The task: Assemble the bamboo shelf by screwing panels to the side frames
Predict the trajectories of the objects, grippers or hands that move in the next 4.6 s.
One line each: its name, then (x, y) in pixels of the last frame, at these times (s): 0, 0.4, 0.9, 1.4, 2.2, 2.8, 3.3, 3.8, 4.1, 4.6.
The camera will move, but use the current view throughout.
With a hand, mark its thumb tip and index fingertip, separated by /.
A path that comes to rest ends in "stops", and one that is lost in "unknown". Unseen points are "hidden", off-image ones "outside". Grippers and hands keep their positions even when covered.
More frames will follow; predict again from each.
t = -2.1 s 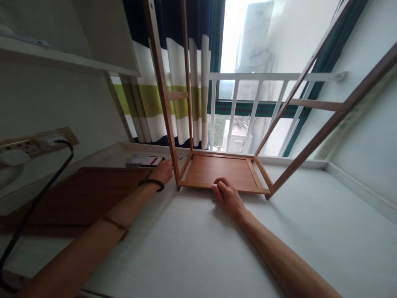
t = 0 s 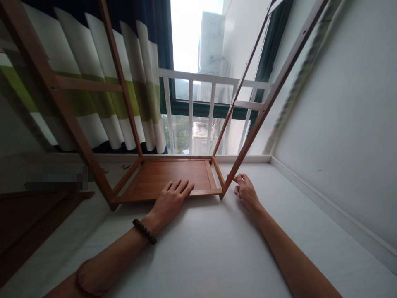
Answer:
bamboo side frame: (249, 106) (254, 109) hidden hidden (231, 102) (161, 104) (158, 101) (154, 104) (151, 102) (158, 99)
bamboo shelf panel: (171, 179) (163, 189) (158, 194) (156, 193) (157, 193) (159, 191) (154, 190) (157, 194) (154, 194) (153, 196)
bamboo side frame: (90, 85) (68, 82) (58, 80) (111, 91) (138, 114) stops
left hand: (182, 193)/(194, 184) (167, 210)/(185, 198) (197, 186)/(199, 178) (211, 178)/(208, 175) (210, 172)/(210, 167) (216, 163)/(215, 167) (214, 162)/(210, 168) (216, 164)/(213, 166) (215, 162)/(211, 169) (215, 165)/(210, 169)

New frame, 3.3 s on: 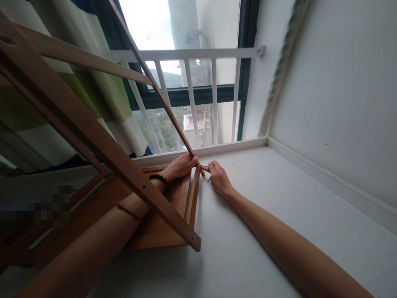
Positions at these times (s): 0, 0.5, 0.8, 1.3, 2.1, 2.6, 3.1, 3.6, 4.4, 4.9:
bamboo side frame: (102, 91) (97, 96) (90, 93) (100, 87) (146, 67) (229, 65) (182, 79) (66, 103) (63, 105) (56, 107)
bamboo shelf panel: (121, 207) (123, 212) (118, 214) (120, 215) (117, 221) (123, 224) (117, 227) (118, 228) (117, 230) (123, 229)
left hand: (198, 157)/(196, 164) (200, 160)/(199, 161) (199, 157)/(197, 165) (200, 160)/(197, 165) (194, 171)/(200, 167) (197, 172)/(202, 171) (202, 170)/(202, 173) stops
right hand: (209, 162)/(209, 170) (207, 163)/(210, 170) (207, 164)/(211, 171) (204, 167)/(206, 175) (202, 169)/(206, 176) (201, 170)/(204, 177) (199, 172)/(200, 177) stops

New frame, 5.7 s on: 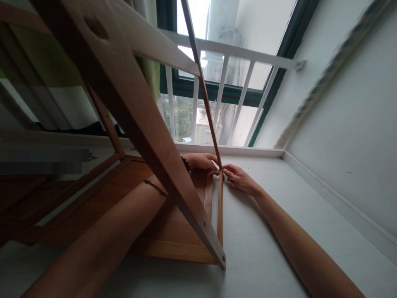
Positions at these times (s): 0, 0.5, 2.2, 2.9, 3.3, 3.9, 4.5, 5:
bamboo side frame: (155, 70) (146, 73) (114, 75) (114, 73) (123, 70) (142, 66) (160, 62) (254, 60)
bamboo shelf panel: (149, 207) (148, 207) hidden (142, 210) (143, 211) (144, 218) (146, 216) (148, 214)
right hand: (222, 170)/(219, 171) (222, 170)/(220, 170) (225, 174)/(219, 170) (223, 183)/(217, 170) (222, 179)/(221, 177) (220, 175)/(219, 169) (221, 173)/(216, 168) unknown

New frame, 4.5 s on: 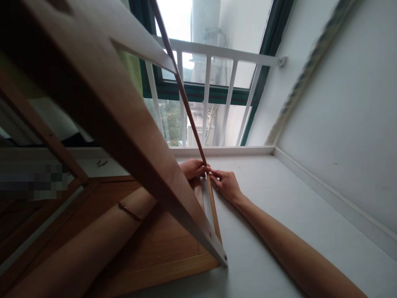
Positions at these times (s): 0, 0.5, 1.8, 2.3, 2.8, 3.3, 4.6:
bamboo side frame: (133, 66) (232, 59) (222, 64) (309, 88) (212, 70) (214, 70) (240, 64)
left hand: (210, 169)/(210, 173) (215, 168)/(213, 171) (216, 165)/(212, 169) (216, 165)/(213, 169) (212, 165)/(209, 168) (211, 163)/(207, 168) (213, 161)/(208, 166)

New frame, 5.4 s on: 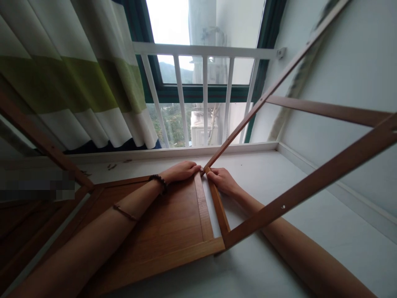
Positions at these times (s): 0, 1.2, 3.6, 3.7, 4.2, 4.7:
bamboo side frame: (313, 116) (324, 122) (253, 64) (272, 65) (307, 91) (299, 83)
right hand: (208, 173)/(209, 182) (211, 173)/(204, 174) (207, 172)/(204, 154) (208, 172)/(204, 155) (210, 171)/(204, 162) (208, 172)/(202, 159)

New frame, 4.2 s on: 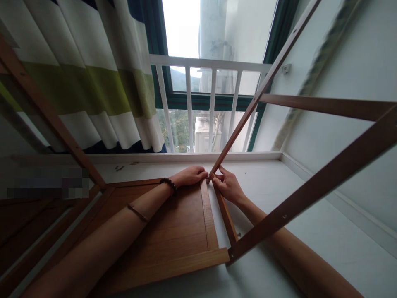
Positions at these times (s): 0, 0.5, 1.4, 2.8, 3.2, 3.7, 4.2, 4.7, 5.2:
bamboo side frame: (313, 108) (306, 100) (284, 86) (250, 88) (255, 88) (247, 87) (237, 83) (251, 74) (242, 73)
bamboo shelf panel: (143, 229) (142, 230) (129, 233) stops
metal hex key: hidden hidden hidden hidden (215, 176) (218, 189) (209, 178) (202, 178) (201, 179)
left hand: (209, 173)/(204, 179) (208, 173)/(203, 179) (228, 138)/(229, 135) (214, 131)/(209, 140) (216, 132)/(210, 139) (216, 132)/(209, 140) (215, 132)/(209, 140) (212, 131)/(206, 139) (208, 130)/(204, 139)
right hand: (215, 178)/(210, 169) (214, 178)/(208, 166) (210, 179)/(209, 166) (215, 184)/(207, 176) (213, 179)/(215, 163) (215, 185)/(210, 177) (212, 178)/(210, 176) (205, 177)/(204, 176) (204, 178)/(203, 177)

